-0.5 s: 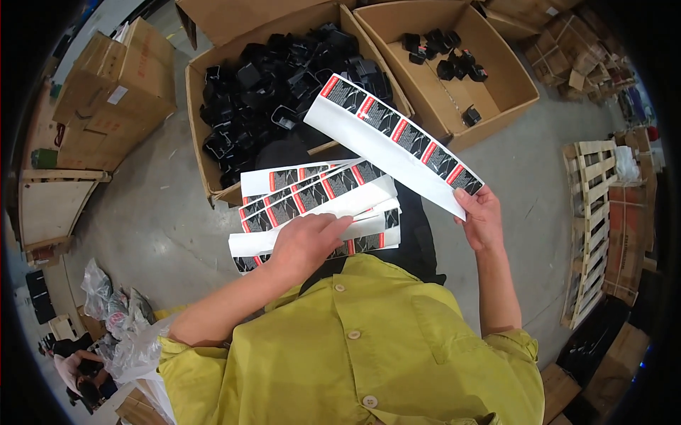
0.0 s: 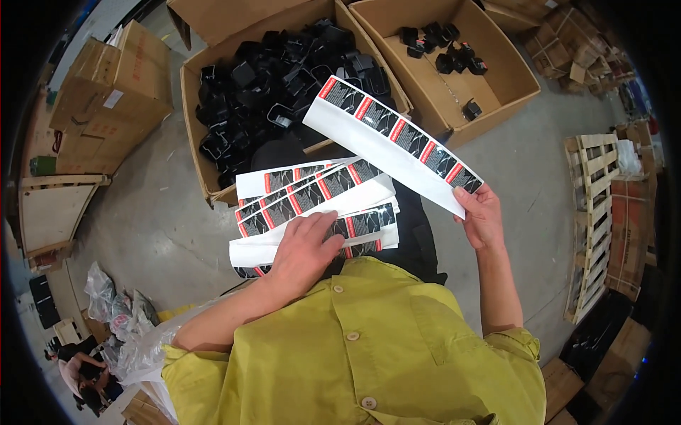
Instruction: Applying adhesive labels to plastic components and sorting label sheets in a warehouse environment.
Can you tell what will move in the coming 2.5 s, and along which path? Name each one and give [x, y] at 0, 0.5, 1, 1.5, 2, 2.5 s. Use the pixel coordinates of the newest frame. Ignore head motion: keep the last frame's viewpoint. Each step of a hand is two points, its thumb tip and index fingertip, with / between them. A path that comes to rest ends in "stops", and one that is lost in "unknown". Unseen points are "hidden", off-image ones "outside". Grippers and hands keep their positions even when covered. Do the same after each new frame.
white sheet of red-and-black labels: [394, 143] [460, 112] [422, 113] [373, 168] [325, 233] [300, 232]
white sheet of red-and-black labels: [325, 258] [143, 225] [294, 236] [301, 236] hidden hidden
left hand: [329, 254]/[337, 241] [113, 222]/[117, 205] [252, 245]/[250, 235] [255, 277]/[259, 272] [264, 243]/[236, 196] [283, 252]/[279, 248]
right hand: [458, 188]/[458, 180] [498, 179]/[497, 171] [492, 184]/[489, 173] [458, 204]/[458, 193] [399, 234]/[400, 225] [371, 234]/[373, 213]

